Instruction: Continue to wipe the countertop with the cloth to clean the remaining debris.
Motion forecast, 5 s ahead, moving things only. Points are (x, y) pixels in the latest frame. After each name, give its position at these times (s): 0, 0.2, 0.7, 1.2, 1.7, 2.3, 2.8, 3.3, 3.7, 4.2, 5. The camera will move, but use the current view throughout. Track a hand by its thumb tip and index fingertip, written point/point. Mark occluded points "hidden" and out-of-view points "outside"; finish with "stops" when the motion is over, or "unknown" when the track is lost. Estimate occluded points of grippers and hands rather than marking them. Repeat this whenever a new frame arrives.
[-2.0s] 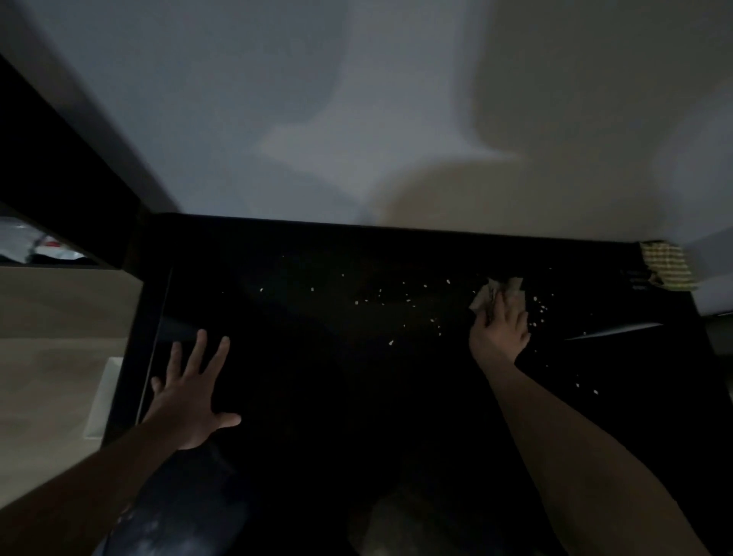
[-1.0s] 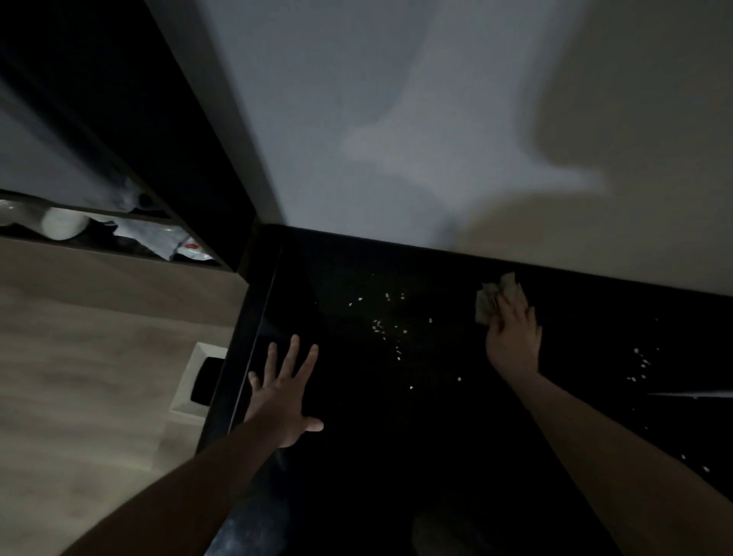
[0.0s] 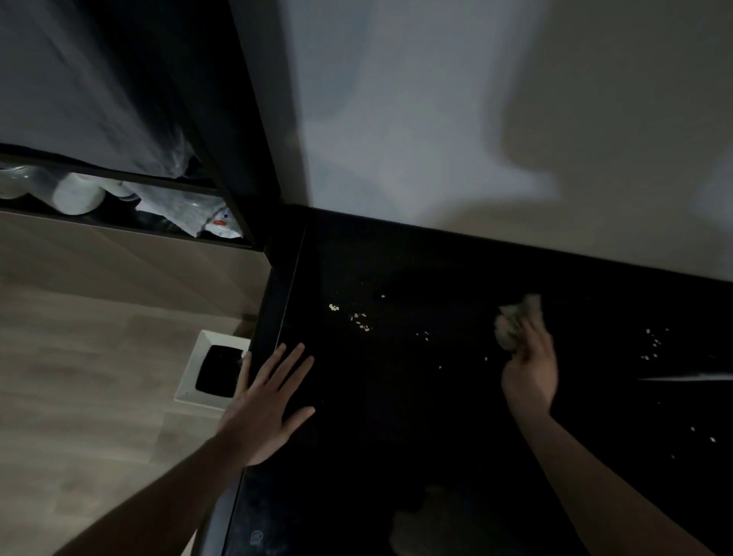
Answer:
crumpled white cloth: (517, 322) (526, 346) (325, 306) (419, 317) (267, 315) (343, 301) (337, 291) (192, 318) (411, 341) (398, 371) (557, 448)
left hand: (311, 406)/(305, 358) (310, 406)/(305, 359) (302, 410)/(299, 366) (288, 429)/(287, 381) (277, 448)/(275, 401) (277, 448)/(273, 398) (276, 449)/(275, 399) (275, 450)/(276, 404) (276, 449)/(271, 397) (277, 446)/(271, 397) (288, 441)/(274, 393)
right hand: (527, 356)/(526, 323) (516, 375)/(525, 351) (333, 340)/(325, 304) (420, 348)/(424, 312) (277, 352)/(271, 308) (357, 334)/(352, 298) (342, 325)/(343, 279) (213, 352)/(202, 309) (420, 381)/(420, 337) (390, 411)/(400, 372) (551, 490)/(566, 447)

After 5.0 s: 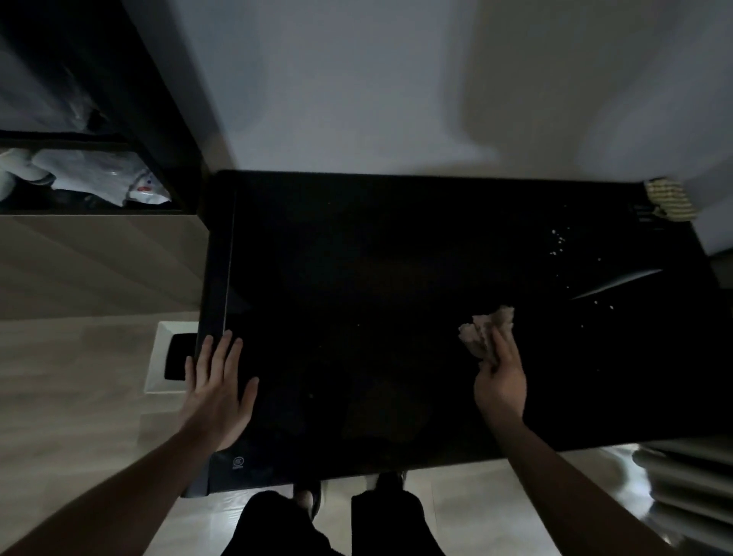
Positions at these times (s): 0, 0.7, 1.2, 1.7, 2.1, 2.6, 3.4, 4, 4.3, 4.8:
crumpled white cloth: (486, 332) (602, 328) (430, 293) (586, 248) (495, 229) (439, 233) (454, 200) (362, 190) (333, 199) (323, 308)
left hand: (253, 376)/(234, 341) (257, 370)/(235, 339) (258, 372)/(236, 340) (264, 365)/(237, 341) (266, 362)/(238, 337) stops
right hand: (485, 366)/(493, 329) (583, 337)/(602, 329) (441, 318)/(434, 288) (580, 267)/(592, 254) (488, 252)/(494, 234) (452, 256)/(446, 234) (449, 223)/(455, 198) (375, 218)/(368, 190) (349, 227)/(333, 201) (353, 316)/(327, 301)

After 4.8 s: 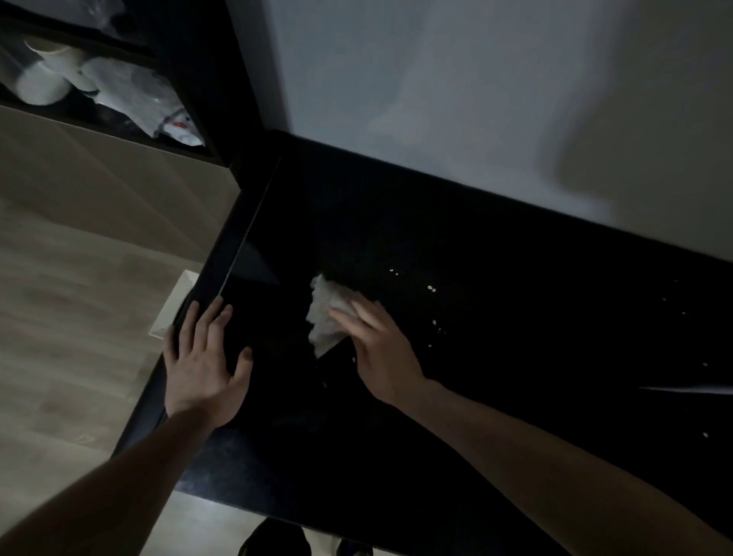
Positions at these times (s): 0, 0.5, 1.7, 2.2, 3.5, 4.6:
crumpled white cloth: (328, 312) (510, 305) (421, 353) (227, 262) (121, 228) (517, 413)
left hand: (245, 347)/(224, 307) (247, 348)/(226, 309) (208, 381)/(210, 332) (194, 387)/(197, 341) (191, 398)/(199, 360) (335, 395)/(336, 342)
right hand: (359, 333)/(334, 306) (494, 337)/(512, 310) (391, 384)/(419, 358) (216, 303)/(229, 261) (125, 260)/(141, 219) (514, 466)/(526, 414)

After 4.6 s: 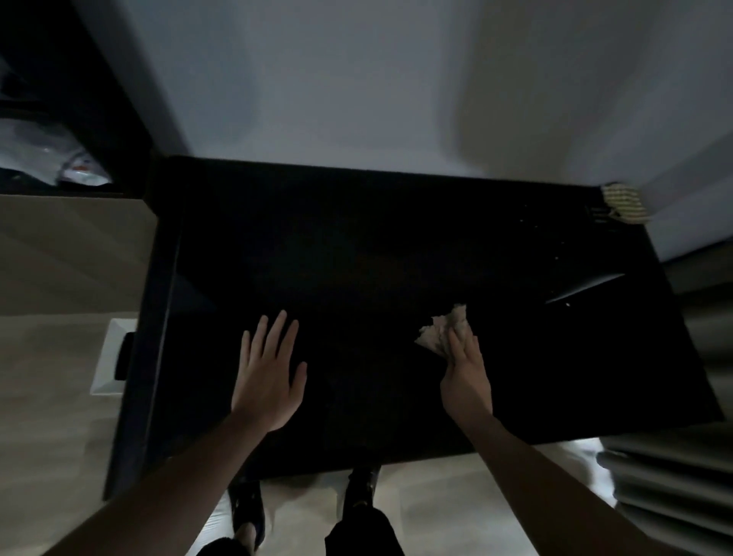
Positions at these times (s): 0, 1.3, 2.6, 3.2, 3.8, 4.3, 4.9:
crumpled white cloth: (444, 330) (585, 224) (563, 236) (404, 221) (588, 293) (444, 317) (523, 330)
left hand: (302, 361)/(290, 321) (356, 329)/(334, 296) (356, 330)/(334, 296) (354, 329)/(334, 296) (355, 330)/(334, 296) (353, 330)/(336, 296) (344, 336)/(336, 298)
right hand: (453, 368)/(450, 328) (580, 250)/(582, 233) (558, 257)/(560, 240) (401, 256)/(403, 219) (583, 317)/(587, 298) (445, 356)/(446, 320) (513, 360)/(520, 334)

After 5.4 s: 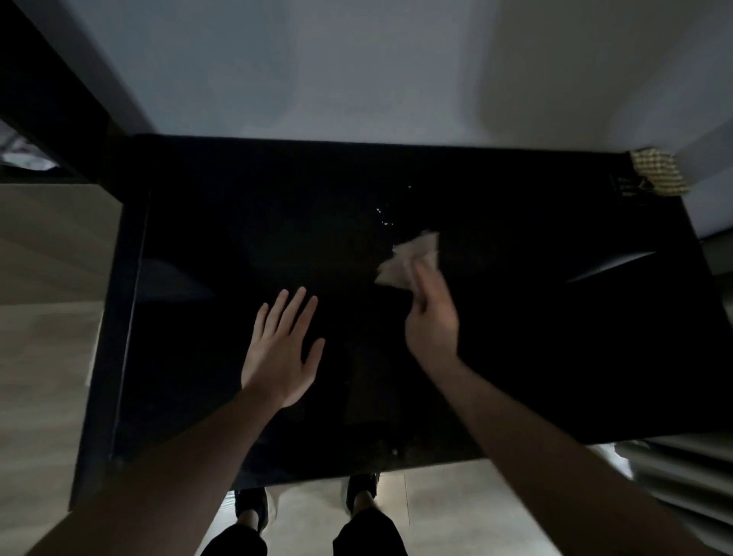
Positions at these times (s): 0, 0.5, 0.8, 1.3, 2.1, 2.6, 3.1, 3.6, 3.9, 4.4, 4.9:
crumpled white cloth: (409, 260) (453, 192) (326, 213) (403, 212) (241, 262) (373, 257) (195, 260) (64, 250) (267, 249) (143, 280) (260, 289)
left hand: (319, 336)/(307, 296) (319, 337)/(309, 295) (318, 336)/(308, 298) (315, 336)/(308, 298) (198, 365)/(214, 337) (95, 396)/(100, 379) (90, 402)/(87, 374) (91, 400)/(83, 374) (95, 399)/(83, 374) (92, 399)/(89, 374) (97, 398)/(90, 373)
right hand: (424, 295)/(423, 266) (439, 218)/(452, 193) (343, 243)/(322, 214) (414, 248)/(405, 221) (248, 313)/(240, 266) (366, 288)/(374, 258) (190, 307)/(196, 264) (91, 289)/(70, 249) (277, 286)/(277, 256) (143, 322)/(138, 277) (275, 335)/(270, 297)

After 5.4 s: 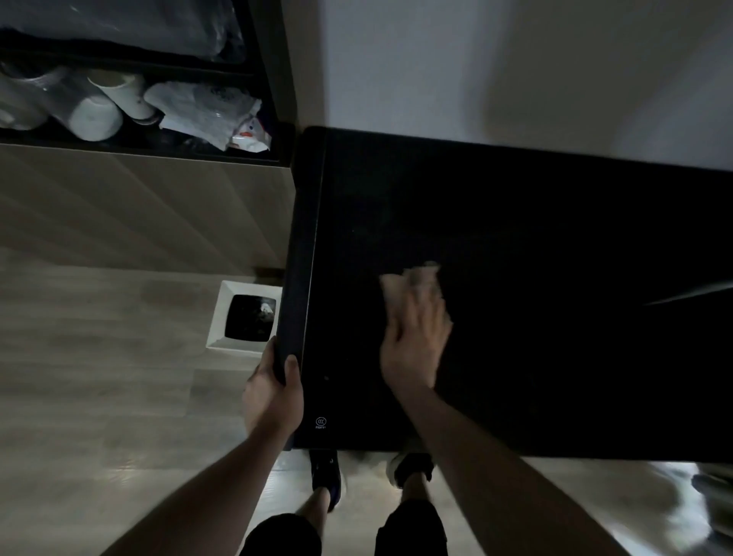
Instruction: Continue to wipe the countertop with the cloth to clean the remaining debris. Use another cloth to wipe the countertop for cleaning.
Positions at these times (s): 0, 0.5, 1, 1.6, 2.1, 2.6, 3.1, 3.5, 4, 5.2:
crumpled white cloth: (410, 289) (423, 278) (469, 315) (477, 285) (508, 232) (360, 248) (590, 333) (453, 335) (378, 334) (726, 321)
left hand: (288, 355)/(279, 332) (289, 357)/(280, 332) (289, 357)/(281, 334) (289, 356)/(279, 332) (290, 354)/(276, 330) (291, 354)/(276, 331) (292, 352)/(277, 342) (289, 354)/(277, 343) (297, 370)/(284, 353) (719, 292)/(731, 278)
right hand: (399, 321)/(413, 289) (434, 319)/(427, 287) (458, 357)/(465, 322) (483, 321)/(483, 290) (495, 262)/(505, 236) (382, 276)/(367, 247) (567, 368)/(582, 337) (447, 379)/(454, 331) (398, 368)/(386, 333) outside

